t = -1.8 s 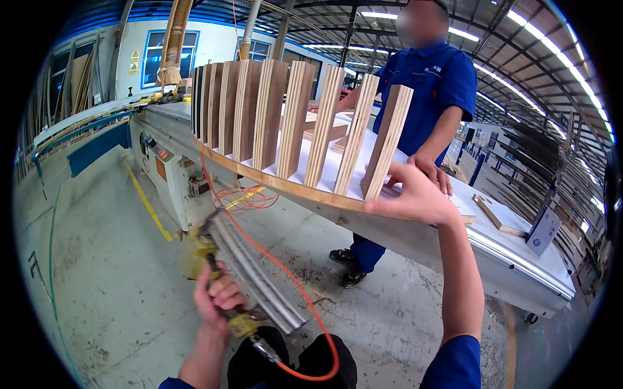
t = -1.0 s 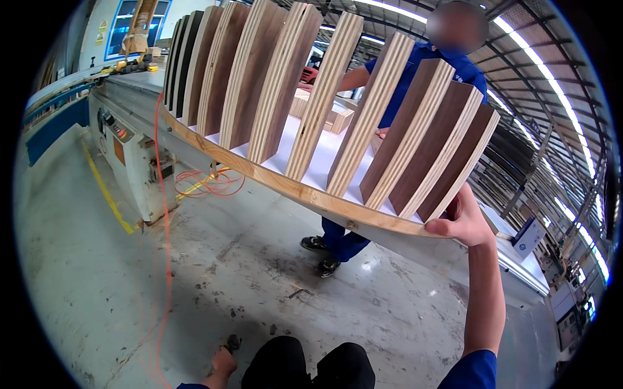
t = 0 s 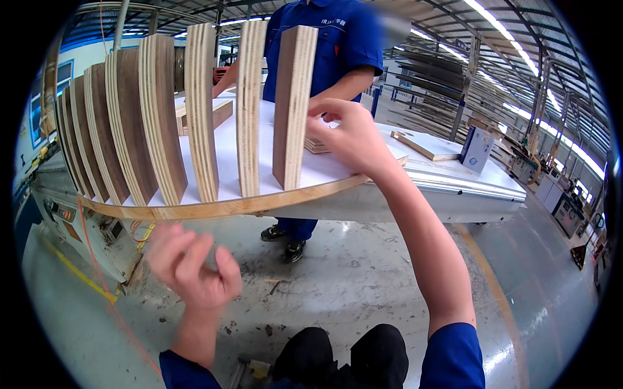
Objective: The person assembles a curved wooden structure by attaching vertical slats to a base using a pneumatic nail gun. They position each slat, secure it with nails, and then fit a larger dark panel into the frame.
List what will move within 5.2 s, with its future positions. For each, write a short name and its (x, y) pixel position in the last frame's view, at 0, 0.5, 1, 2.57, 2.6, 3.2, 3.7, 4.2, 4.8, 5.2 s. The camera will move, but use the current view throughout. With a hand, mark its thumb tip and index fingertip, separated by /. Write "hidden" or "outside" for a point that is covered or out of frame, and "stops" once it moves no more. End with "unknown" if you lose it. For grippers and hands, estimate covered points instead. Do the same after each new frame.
plywood slat with dark veneer: (317, 144) (346, 100) (326, 144) (368, 102) (370, 101) (332, 109) (327, 108) stops
left hand: (218, 245)/(202, 230) (230, 214)/(220, 194) (233, 215)/(220, 196) (393, 74)/(369, 9) (394, 75)/(373, 9) (362, 73)/(353, 5) (352, 78)/(348, 16) (345, 85)/(341, 23) (340, 90)/(336, 30) (340, 93)/(337, 32)
right hand: (307, 119)/(308, 118) (371, 106)/(355, 99) (352, 146)/(336, 137) (384, 144)/(340, 102) (382, 146)/(341, 102) (321, 159)/(298, 120) (319, 180)/(310, 164) stops

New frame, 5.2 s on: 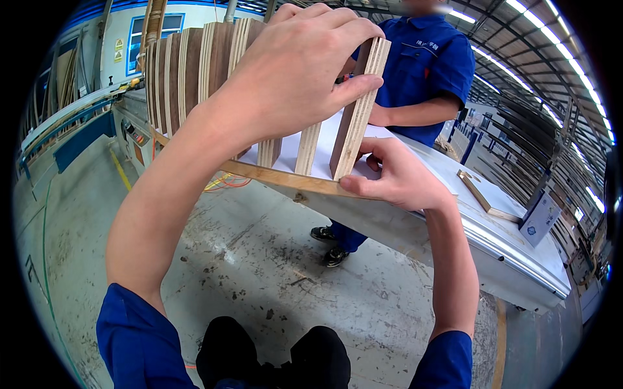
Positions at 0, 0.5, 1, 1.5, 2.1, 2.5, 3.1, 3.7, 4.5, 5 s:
left hand: (368, 92)/(370, 33) (371, 92)/(372, 34) (372, 99)/(371, 39) (373, 100)/(372, 40) (371, 104)/(370, 44) (365, 117)/(364, 56) (365, 130)/(369, 64) (329, 184)/(325, 173) (335, 180)/(329, 177) (279, 215)/(285, 206)
right hand: (345, 183)/(351, 169) (346, 181)/(347, 164) (346, 182)/(353, 169) (413, 62)/(393, 45) (382, 51)/(378, 22) (378, 52)/(369, 34) (382, 52)/(372, 34) (360, 70)/(358, 53) (361, 76)/(357, 57) (366, 77)/(358, 59)

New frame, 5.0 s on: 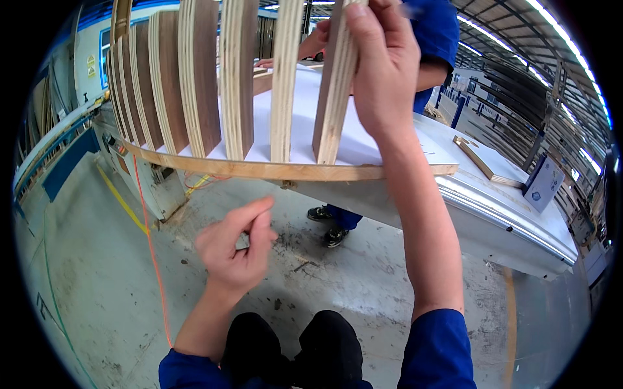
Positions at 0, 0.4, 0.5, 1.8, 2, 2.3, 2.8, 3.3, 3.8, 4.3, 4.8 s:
yellow pneumatic nail gun with orange hose: hidden (237, 339) (239, 338) (249, 252) (276, 249) (320, 250) (331, 254) (333, 257) (333, 261) (334, 265) (336, 268)
plywood slat with dark veneer: (337, 83) hidden hidden (330, 85) (332, 87) (332, 95) (329, 96) (331, 90) stops
left hand: (261, 212)/(266, 202) (246, 331)/(243, 330) (249, 341)/(243, 338) (251, 254)/(256, 247) (264, 244)/(280, 236) (292, 234)/(306, 235) (303, 236)/(317, 234) (304, 236)/(316, 237) (305, 243)/(323, 234) (305, 249)/(324, 243) (308, 255)/(326, 251)

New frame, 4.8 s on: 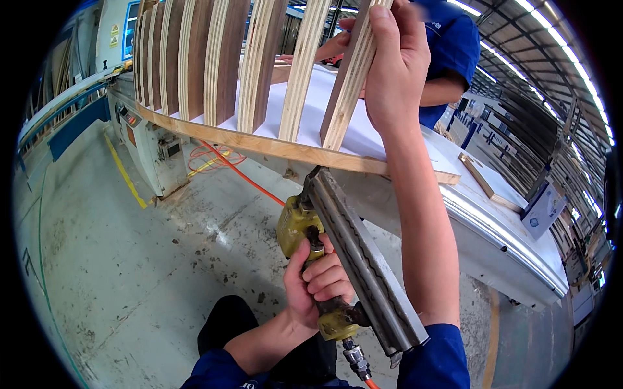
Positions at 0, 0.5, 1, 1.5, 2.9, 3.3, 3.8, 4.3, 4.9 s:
yellow pneumatic nail gun with orange hose: (328, 257) (331, 259) (316, 267) (174, 237) (224, 330) hidden hidden hidden hidden
left hand: (302, 240)/(321, 237) (303, 241)/(324, 239) (286, 242)/(299, 245) (146, 227)/(158, 225) (235, 332)/(229, 323) (207, 212)/(200, 197) (241, 141)/(231, 119) (237, 133)/(233, 129) (235, 126)/(232, 130)
right hand: (366, 36)/(358, 22) (366, 38)/(356, 24) (370, 12)/outside (328, 164)/(330, 130) (334, 161)/(351, 102) (302, 161)/(327, 136) (376, 52)/(340, 114) (292, 80)/(277, 62) (272, 79)/(263, 68)

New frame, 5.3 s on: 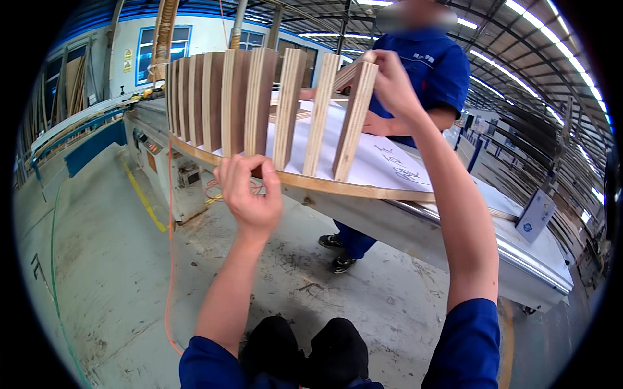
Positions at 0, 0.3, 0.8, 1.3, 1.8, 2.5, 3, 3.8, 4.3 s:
plywood slat with dark veneer: (349, 74) (407, 114) (378, 129) stops
right hand: (360, 63)/(366, 57) (434, 77)/(422, 72) (370, 163)/(361, 133) (362, 172)/(353, 155) (373, 170)/(361, 149) (370, 186)/(368, 175) stops

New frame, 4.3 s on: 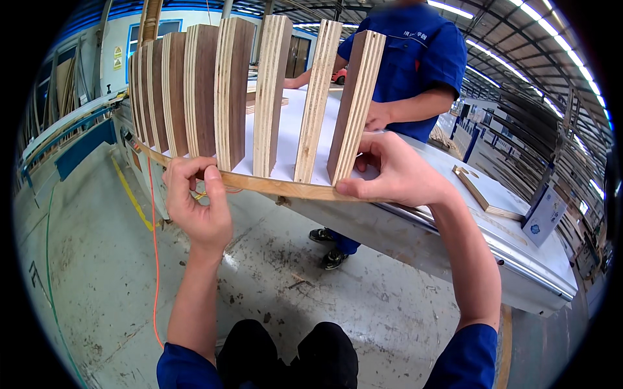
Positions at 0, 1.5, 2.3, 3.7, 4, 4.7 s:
yellow pneumatic nail gun with orange hose: hidden hidden hidden (220, 333) (230, 354) (236, 329)
left hand: (214, 168)/(212, 165) (213, 167)/(212, 165) (212, 168)/(212, 166) (226, 256)/(229, 245) (240, 359)/(234, 346) (241, 338)/(234, 337)
right hand: (341, 190)/(343, 172) (434, 28)/(403, 13) (367, 35)/(351, 24) unknown

